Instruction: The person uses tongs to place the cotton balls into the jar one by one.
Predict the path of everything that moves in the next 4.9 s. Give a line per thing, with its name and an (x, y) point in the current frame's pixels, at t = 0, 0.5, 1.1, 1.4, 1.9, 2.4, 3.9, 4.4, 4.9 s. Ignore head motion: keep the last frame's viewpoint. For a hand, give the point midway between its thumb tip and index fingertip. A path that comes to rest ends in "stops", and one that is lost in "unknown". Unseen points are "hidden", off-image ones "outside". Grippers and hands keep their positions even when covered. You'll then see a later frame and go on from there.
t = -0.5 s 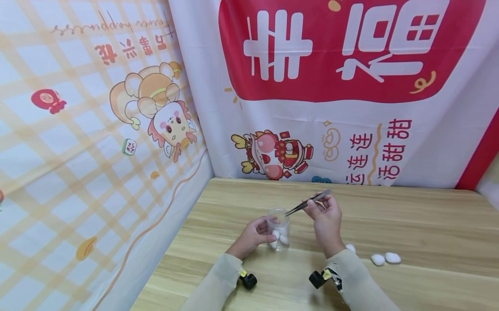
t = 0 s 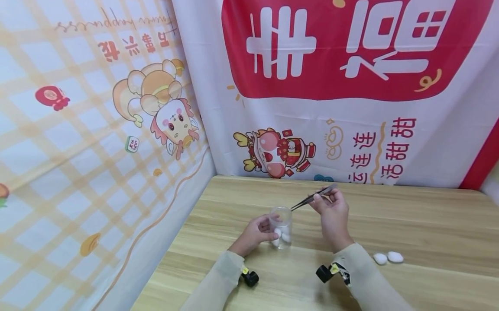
metal tweezers: (313, 198) (319, 197) (332, 203) (339, 205) (346, 208) (352, 212) (363, 224) (368, 226) (369, 227)
right hand: (314, 191) (321, 189) (333, 196) (337, 199) (345, 202) (351, 205) (360, 217) (364, 221) (365, 222)

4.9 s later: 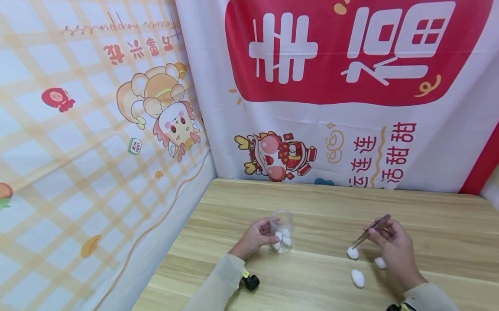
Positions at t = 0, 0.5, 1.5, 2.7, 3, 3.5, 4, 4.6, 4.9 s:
metal tweezers: (370, 231) (370, 233) (366, 234) (366, 230) (366, 227) (363, 224) (359, 219) (355, 213) (352, 210)
white cotton ball: (352, 253) (352, 253) (352, 252) (350, 251) (350, 249) (347, 244) (340, 239) (336, 233) (333, 230)
right hand: (366, 225) (365, 228) (361, 228) (361, 223) (361, 221) (359, 217) (355, 212) (351, 206) (348, 203)

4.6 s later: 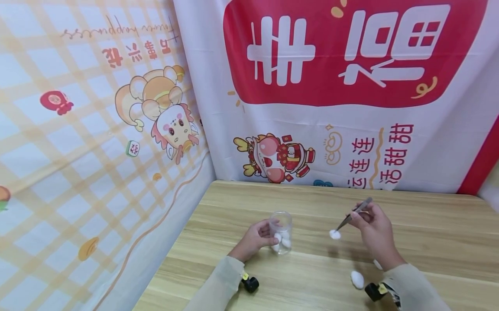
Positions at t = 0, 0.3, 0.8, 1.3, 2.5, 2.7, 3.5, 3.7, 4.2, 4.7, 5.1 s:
metal tweezers: (354, 214) (351, 211) (346, 207) (342, 203) (334, 194) (332, 193) (320, 192) (317, 192) (312, 193) (308, 195) (307, 196)
white cotton ball: (334, 234) (331, 231) (326, 227) (322, 222) (312, 214) (309, 213) (298, 212) (295, 212) (290, 213) (287, 215) (286, 216)
right hand: (349, 207) (347, 204) (342, 200) (339, 194) (331, 187) (328, 186) (317, 186) (314, 186) (309, 187) (306, 188) (304, 190)

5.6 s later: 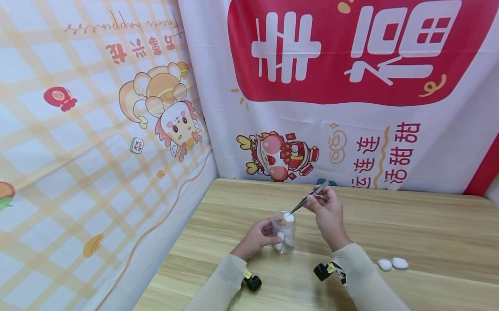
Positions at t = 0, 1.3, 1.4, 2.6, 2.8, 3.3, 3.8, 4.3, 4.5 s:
metal tweezers: (309, 197) (310, 202) (310, 202) (314, 201) (315, 201) (320, 203) (327, 205) (336, 206) (339, 207)
white cotton ball: (288, 218) (286, 240) (286, 240) (286, 240) (286, 240) hidden hidden hidden hidden
right hand: (307, 191) (309, 194) (309, 194) (313, 193) (315, 193) (321, 194) (327, 195) (335, 198) (337, 199)

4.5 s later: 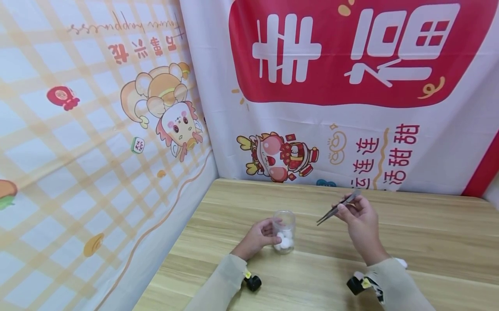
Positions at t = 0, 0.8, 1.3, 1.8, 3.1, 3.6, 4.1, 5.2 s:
metal tweezers: (338, 207) (347, 209) (354, 211) (359, 213) (367, 226) (369, 231) (371, 235) (373, 246)
right hand: (337, 199) (345, 202) (350, 203) (355, 206) (362, 218) (365, 222) (366, 227) (368, 237)

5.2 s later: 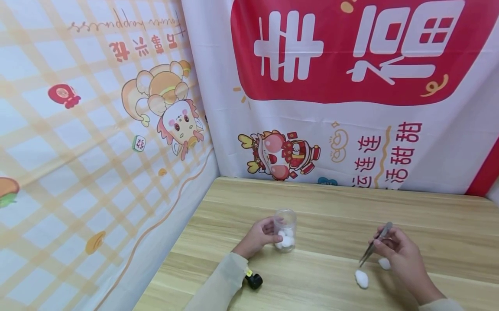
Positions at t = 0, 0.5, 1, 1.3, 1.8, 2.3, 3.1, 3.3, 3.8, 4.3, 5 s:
metal tweezers: (375, 244) (374, 247) (372, 249) (371, 250) (371, 251) (371, 250) (372, 243) (371, 242) (370, 231) (366, 226) (357, 219)
white cotton ball: (362, 279) (362, 279) (362, 279) (362, 280) (363, 282) (362, 280) (363, 275) (362, 273) (360, 264) (356, 256) (344, 248)
right hand: (370, 236) (367, 238) (365, 240) (363, 242) (364, 243) (365, 240) (366, 234) (365, 232) (363, 223) (360, 216) (351, 209)

